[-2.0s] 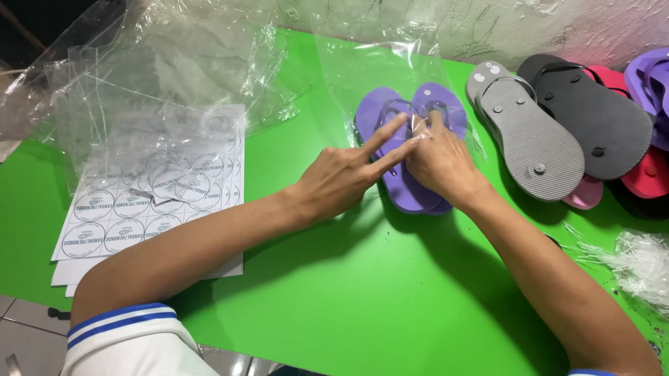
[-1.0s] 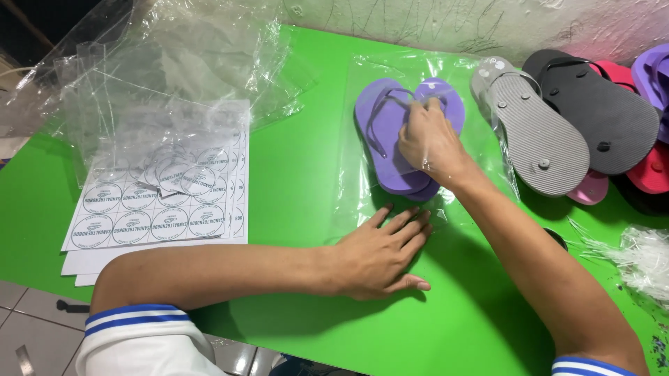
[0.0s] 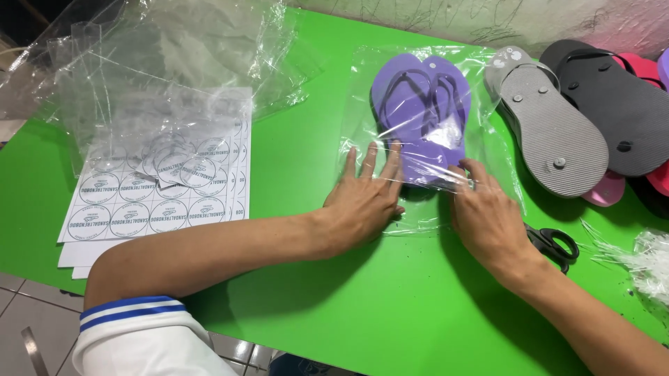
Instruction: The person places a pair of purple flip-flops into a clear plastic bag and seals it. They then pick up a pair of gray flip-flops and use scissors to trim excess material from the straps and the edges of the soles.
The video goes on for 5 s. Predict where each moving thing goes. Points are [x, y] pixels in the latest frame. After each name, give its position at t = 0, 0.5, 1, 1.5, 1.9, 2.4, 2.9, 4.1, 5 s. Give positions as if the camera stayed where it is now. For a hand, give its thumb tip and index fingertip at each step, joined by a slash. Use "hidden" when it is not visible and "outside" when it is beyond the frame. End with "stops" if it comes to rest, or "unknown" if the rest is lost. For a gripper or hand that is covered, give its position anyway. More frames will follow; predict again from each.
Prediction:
purple flip-flop: [406, 117] [392, 103] [392, 99] [394, 112] stops
small white paper label: hidden hidden hidden hidden hidden [184, 179] [248, 230] [429, 251] [439, 162]
left hand: [398, 210]/[398, 168] [391, 186]/[413, 156] [377, 178]/[387, 152] [248, 217]/[279, 201] [181, 199]/[200, 169] [199, 193]/[194, 186] [264, 308]/[269, 229] [407, 235]/[408, 236] [407, 240]/[402, 198]
right hand: [461, 196]/[454, 172] [440, 190]/[430, 164] [455, 190]/[443, 165] [416, 213]/[423, 203] [408, 227]/[412, 202] [409, 230]/[410, 205] [410, 230]/[411, 207] [439, 255]/[434, 250] [446, 186]/[439, 174]

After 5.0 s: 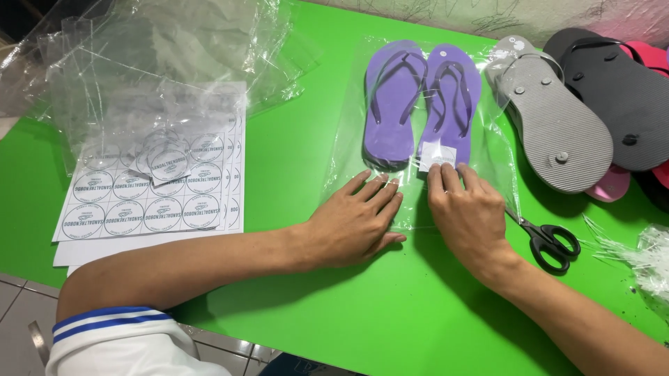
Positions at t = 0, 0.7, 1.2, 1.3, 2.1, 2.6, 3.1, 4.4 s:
clear plastic bag: [423, 134] [420, 136] [422, 147] [423, 150] [417, 149] stops
left hand: [404, 238]/[400, 194] [324, 223]/[350, 203] [319, 212]/[332, 214] [322, 218]/[337, 214] [308, 214]/[321, 208] [331, 235]/[320, 218] [432, 290]/[451, 256] [434, 274]/[473, 265]
right hand: [445, 181]/[438, 169] [465, 244]/[450, 215] [451, 270]/[448, 257] [462, 272]/[452, 259] [492, 283]/[491, 273] [479, 291]/[474, 271] [489, 275]/[476, 268] [507, 300]/[503, 293]

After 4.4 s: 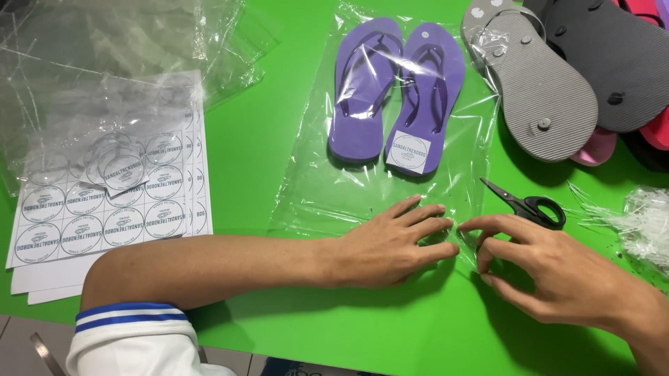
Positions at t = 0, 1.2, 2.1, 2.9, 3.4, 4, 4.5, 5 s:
purple flip-flop: [364, 90] [364, 90] [337, 74] [316, 96] stops
purple flip-flop with size sticker: [425, 99] [425, 99] [400, 95] [377, 93] stops
clear plastic bag: [389, 127] [387, 127] [368, 125] [355, 122] stops
left hand: [416, 261]/[453, 250] [439, 250]/[470, 195] [396, 130]/[409, 97] [271, 261]/[295, 223] [266, 224]/[268, 217] [272, 214]/[267, 196] [258, 224]/[274, 207] [343, 234]/[361, 210]
right hand: [490, 282]/[486, 276] [477, 258]/[481, 249] [462, 230]/[459, 221] [478, 236]/[467, 222] [474, 230]/[466, 215] [467, 223]/[477, 197] [477, 226]/[472, 208] [410, 232]/[384, 206]

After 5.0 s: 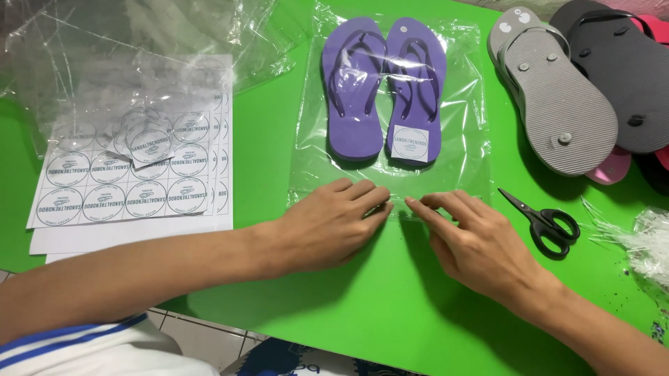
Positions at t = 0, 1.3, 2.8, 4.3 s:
purple flip-flop: [353, 89] [353, 80] [312, 25] [312, 25]
purple flip-flop with size sticker: [415, 91] [418, 89] [368, 31] [368, 31]
clear plastic bag: [391, 113] [394, 116] [334, 50] [333, 53]
black scissors: [541, 222] [541, 222] [541, 222] [592, 213]
left hand: [367, 223]/[386, 202] [429, 149]/[445, 108] [375, 158]/[411, 130] [496, 283]/[471, 203]
right hand: [432, 228]/[410, 199] [444, 261]/[433, 237] [529, 190]/[533, 175] [580, 201]/[588, 173]

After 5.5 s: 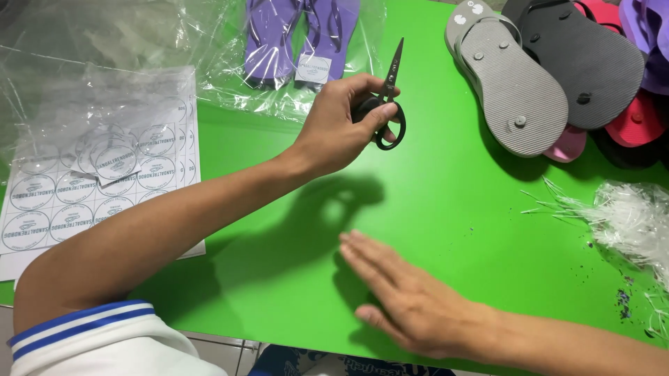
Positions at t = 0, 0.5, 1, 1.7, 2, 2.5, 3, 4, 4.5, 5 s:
black scissors: [386, 101] [321, 117] [323, 154] [320, 161] [319, 160] [321, 161] [317, 161] [336, 174] [340, 175] [371, 145]
gray Daisy flip-flop: [515, 87] [515, 87] [515, 87] [492, 101] [476, 198] [488, 186] [469, 226] stops
gray Daisy flip-flop: [465, 24] [465, 24] [465, 24] [465, 24] [465, 24] [465, 24] [465, 24] [386, 190] [348, 189] [372, 179]
left hand: [395, 107]/[399, 95] [331, 123]/[333, 115] [331, 159]/[333, 153] [331, 180]/[327, 143] [327, 180]/[325, 153] [323, 178]/[325, 147] [317, 176]/[321, 142] [351, 183]/[330, 198] [376, 148]/[370, 183] [380, 124]/[409, 141]
right hand: [357, 313]/[343, 248] [484, 238]/[521, 192] [473, 210]/[485, 176] [463, 97]/[506, 49] [442, 188]/[470, 136] [495, 167]/[468, 140] [441, 165]/[442, 138] [440, 216]/[411, 165] [434, 183]/[468, 131] [373, 184]/[382, 151]

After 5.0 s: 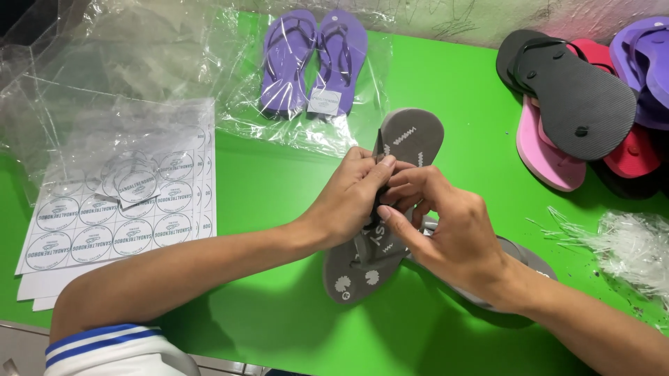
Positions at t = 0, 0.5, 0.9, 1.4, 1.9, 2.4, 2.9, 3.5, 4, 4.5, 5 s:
black scissors: [380, 178] [385, 186] [494, 178] [467, 191] [441, 203] [436, 234] [428, 222] [430, 223] [429, 223] [432, 221] [434, 242]
gray Daisy flip-flop: [382, 209] [387, 209] [372, 202] [383, 229] [379, 232] [391, 229] [379, 224] [363, 241] [355, 243] [360, 245] [384, 236]
left hand: [389, 158]/[416, 173] [385, 149]/[408, 180] [387, 176]/[373, 165] [402, 209]/[386, 194] [396, 199]/[385, 161] [391, 194]/[387, 164] [379, 178]/[382, 159] [384, 189]/[392, 189] [382, 192]/[395, 191] [384, 193]/[393, 190] [392, 201]/[394, 180]
right hand: [382, 214]/[391, 183] [391, 212]/[398, 163] [470, 200]/[488, 172] [435, 208]/[456, 183] [427, 217]/[428, 196] [437, 244]/[428, 236] [416, 240]/[426, 215] [425, 245]/[443, 202] [423, 235]/[433, 202] [427, 232]/[435, 211] [424, 247]/[429, 235]

